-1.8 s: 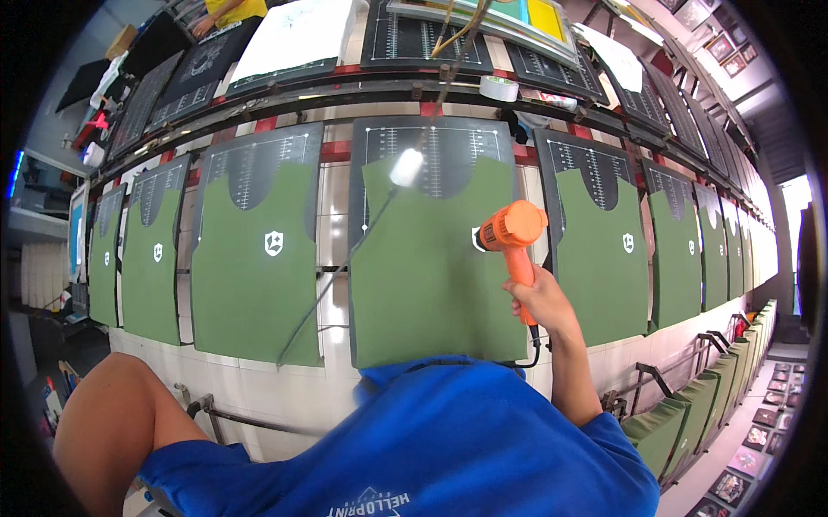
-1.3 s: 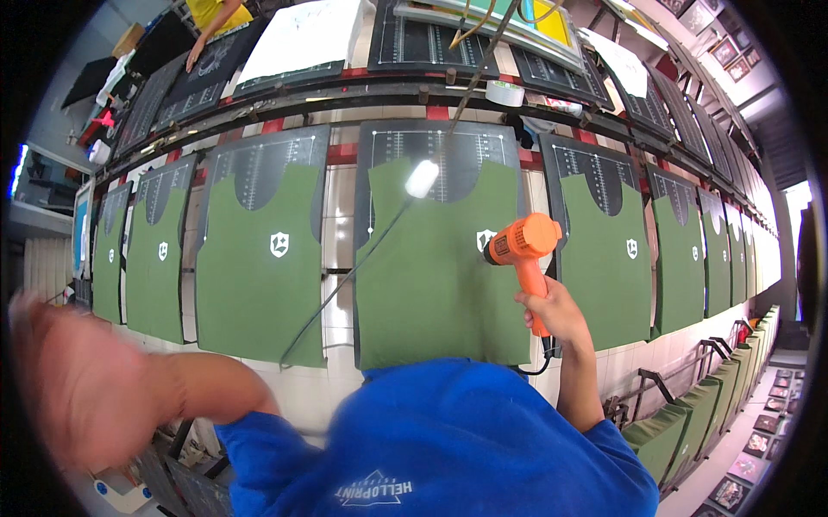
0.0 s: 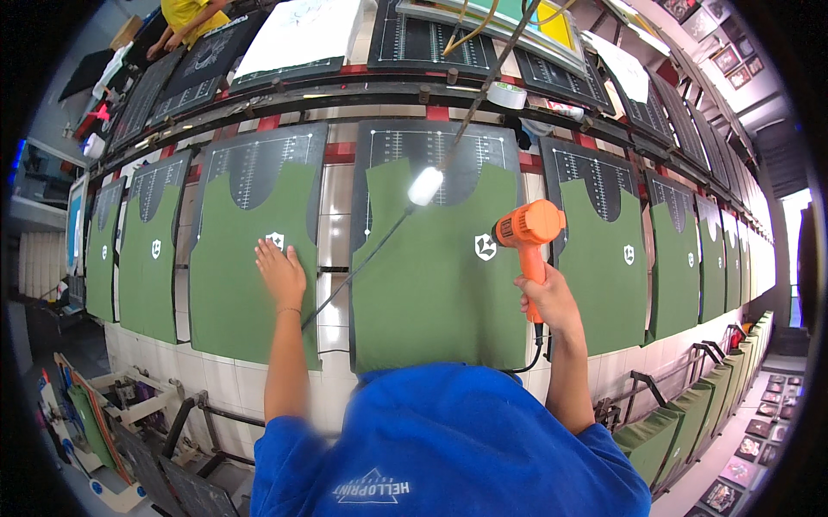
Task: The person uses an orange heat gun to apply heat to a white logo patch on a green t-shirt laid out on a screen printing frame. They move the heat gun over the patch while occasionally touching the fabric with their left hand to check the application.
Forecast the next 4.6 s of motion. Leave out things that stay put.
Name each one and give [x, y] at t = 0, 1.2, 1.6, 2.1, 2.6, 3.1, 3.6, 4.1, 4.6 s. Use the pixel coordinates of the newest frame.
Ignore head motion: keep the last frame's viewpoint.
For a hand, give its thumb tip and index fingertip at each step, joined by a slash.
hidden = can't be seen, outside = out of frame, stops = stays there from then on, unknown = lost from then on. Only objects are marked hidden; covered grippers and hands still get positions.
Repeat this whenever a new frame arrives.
orange heat gun: [529, 237] [519, 247] [522, 253] [585, 268] [666, 247] stops
black power cord with white socket: [365, 262] [365, 262] [365, 262] [433, 277] [567, 292] [570, 288] stops
left hand: [288, 248]/[265, 239] [296, 249]/[276, 234] [304, 268]/[290, 255] [356, 337]/[353, 340] [453, 341]/[442, 340] [460, 340]/[442, 341] stops
right hand: [519, 282]/[520, 273] [515, 293]/[515, 283] [516, 303]/[516, 295] [581, 311]/[576, 300] [662, 281]/[657, 275] [658, 282]/[652, 274] [655, 278]/[649, 270] [658, 279]/[652, 269] [660, 281]/[656, 273]

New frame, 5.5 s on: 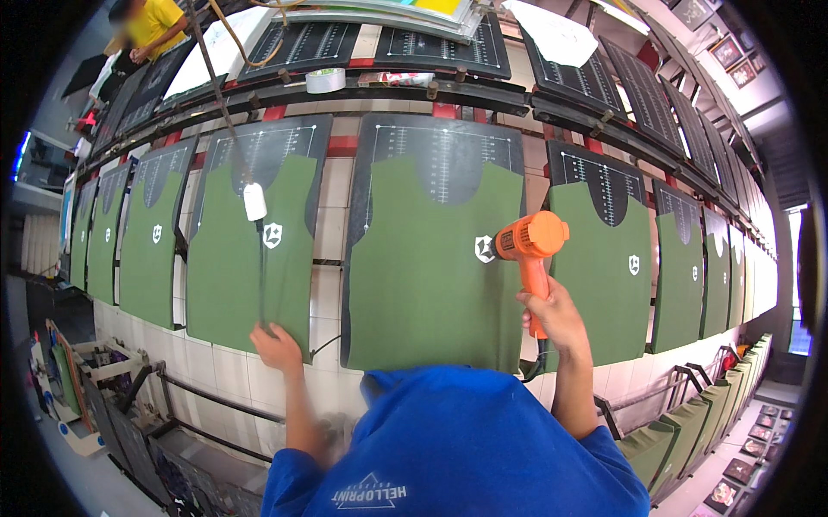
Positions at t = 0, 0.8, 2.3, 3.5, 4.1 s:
orange heat gun: [532, 247] [532, 257] [516, 233] [656, 271] [663, 252]
black power cord with white socket: [261, 275] [263, 274] [266, 274] [381, 340] [418, 326]
left hand: [271, 324]/[259, 323] [271, 324]/[259, 323] [273, 323]/[260, 321] [405, 369]/[394, 367] [441, 352]/[421, 353]
right hand: [522, 297]/[523, 283] [524, 308]/[523, 296] [506, 283]/[507, 269] [649, 316]/[641, 302] [660, 294]/[655, 289]

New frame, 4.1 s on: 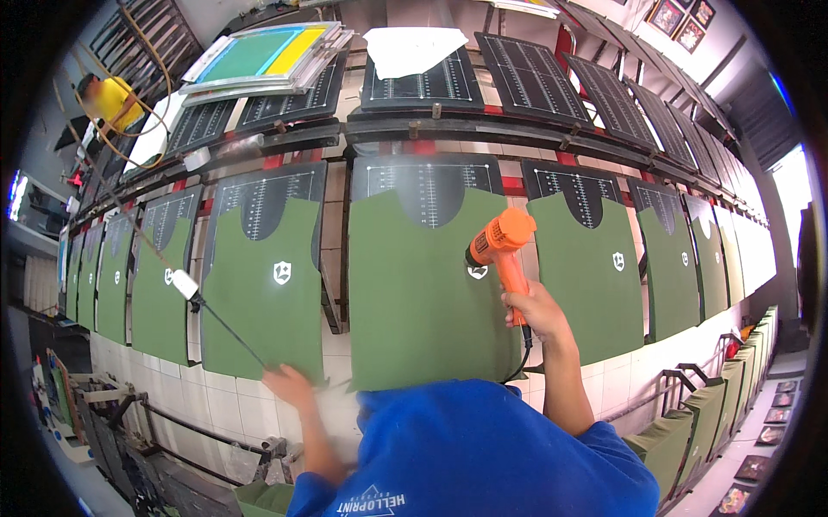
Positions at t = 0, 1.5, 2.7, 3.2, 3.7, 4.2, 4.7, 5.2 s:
orange heat gun: [503, 243] [502, 256] [521, 260] [516, 251] [510, 247] [508, 251] [507, 263] [513, 243]
left hand: [281, 365]/[266, 365] [302, 281]/[280, 271] [314, 317]/[290, 307] [302, 300]/[278, 292] [295, 276]/[272, 270] [304, 276]/[282, 265] [302, 282]/[280, 275] [270, 300]/[244, 293]
right hand: [504, 298]/[504, 292] [503, 312]/[504, 302] [516, 314]/[517, 304] [514, 303]/[514, 295] [510, 298]/[509, 287] [510, 304]/[510, 293] [510, 320]/[509, 307] [511, 296]/[510, 284]

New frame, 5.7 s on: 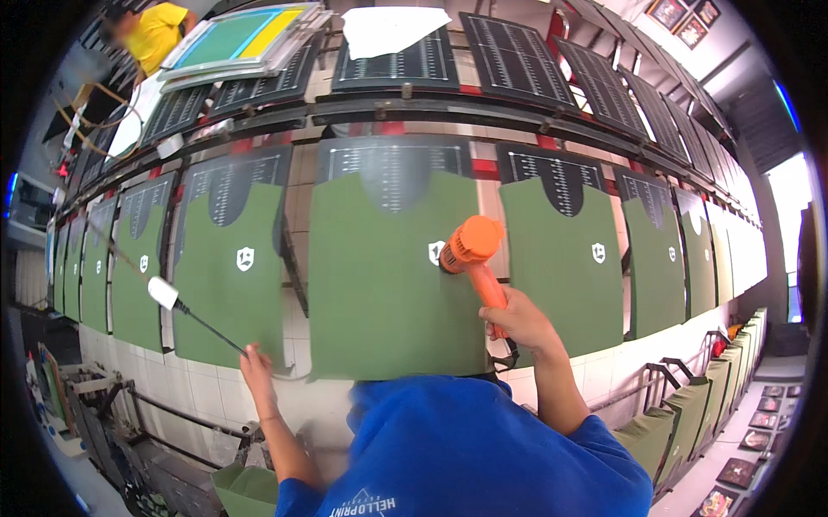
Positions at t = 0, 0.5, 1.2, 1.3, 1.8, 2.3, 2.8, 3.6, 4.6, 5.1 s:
orange heat gun: [474, 253] [631, 248] [625, 233] [624, 234] [624, 235] [624, 243] [628, 249] [634, 245] [627, 235] [625, 244]
black power cord with white socket: [213, 331] [521, 327] [624, 292] [624, 290] [631, 294] [667, 285] stops
left hand: [246, 344]/[256, 342] [437, 344]/[440, 334] [545, 327]/[542, 320] [543, 330]/[538, 321] [495, 332]/[489, 315] [449, 283]/[427, 275] [431, 252]/[403, 247] unknown
right hand: [484, 310]/[482, 301] [629, 291]/[625, 285] [631, 274]/[624, 269] [631, 274]/[624, 269] [631, 276]/[624, 270] [633, 285]/[625, 278] [637, 292]/[630, 284] [638, 285]/[633, 280] [633, 276]/[625, 269] [635, 286]/[628, 281]

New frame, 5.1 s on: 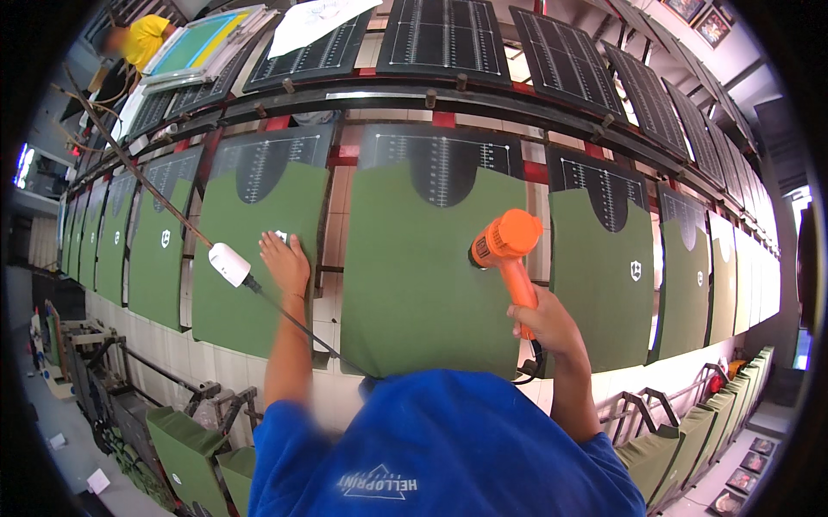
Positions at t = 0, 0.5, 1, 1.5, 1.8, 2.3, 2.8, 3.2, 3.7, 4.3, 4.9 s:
orange heat gun: [508, 247] [532, 255] [518, 251] [510, 234] [513, 254] [522, 265] [658, 281] [670, 262] [666, 255] [665, 254] [664, 267]
black power cord with white socket: [295, 321] [295, 321] [295, 321] [295, 321] [295, 321] [433, 361] [686, 371] [619, 335] [587, 370] [556, 338] [577, 327]
left hand: [293, 237]/[269, 232] [296, 240]/[274, 233] [297, 251]/[273, 247] [297, 254]/[275, 248] [290, 277]/[286, 266] [404, 358]/[428, 370] [595, 389]/[605, 396] [589, 366]/[580, 360] [592, 377]/[584, 379] [584, 368]/[563, 376] [698, 415]/[724, 389]
right hand: [512, 309]/[510, 301] [526, 317]/[527, 306] [519, 312]/[518, 302] [507, 297]/[508, 287] [514, 317]/[514, 307] [526, 324]/[521, 308] [655, 327]/[646, 313] [665, 304]/[661, 298] [668, 299]/[660, 290] [666, 297]/[661, 292] [665, 313]/[661, 305]

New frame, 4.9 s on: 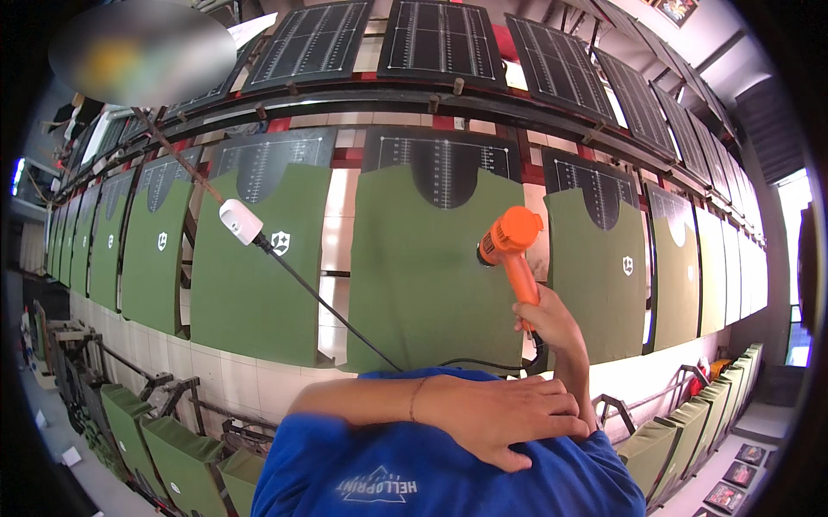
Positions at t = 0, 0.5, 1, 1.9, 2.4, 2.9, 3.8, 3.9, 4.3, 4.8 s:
orange heat gun: [512, 244] [522, 253] [532, 244] [516, 231] [511, 245] [525, 255] [516, 230] [505, 230] [509, 251] [588, 280]
black power cord with white socket: [331, 310] [331, 310] [331, 310] [331, 310] [331, 310] [331, 310] [331, 310] [331, 310] [319, 311] [470, 358]
left hand: [517, 472]/[584, 441] [527, 445]/[585, 410] [234, 267]/[232, 258] [296, 250]/[275, 241] [299, 252]/[277, 241] [304, 259]/[282, 247] [305, 255]/[282, 243] [305, 258]/[282, 247] [329, 326]/[345, 323] [491, 379]/[494, 378]
right hand: [515, 306]/[515, 296] [523, 314]/[523, 307] [528, 304]/[527, 297] [518, 291]/[515, 280] [516, 308]/[514, 295] [527, 317]/[524, 306] [514, 292]/[513, 284] [508, 292]/[507, 284] [510, 314]/[509, 305] [579, 336]/[575, 327]

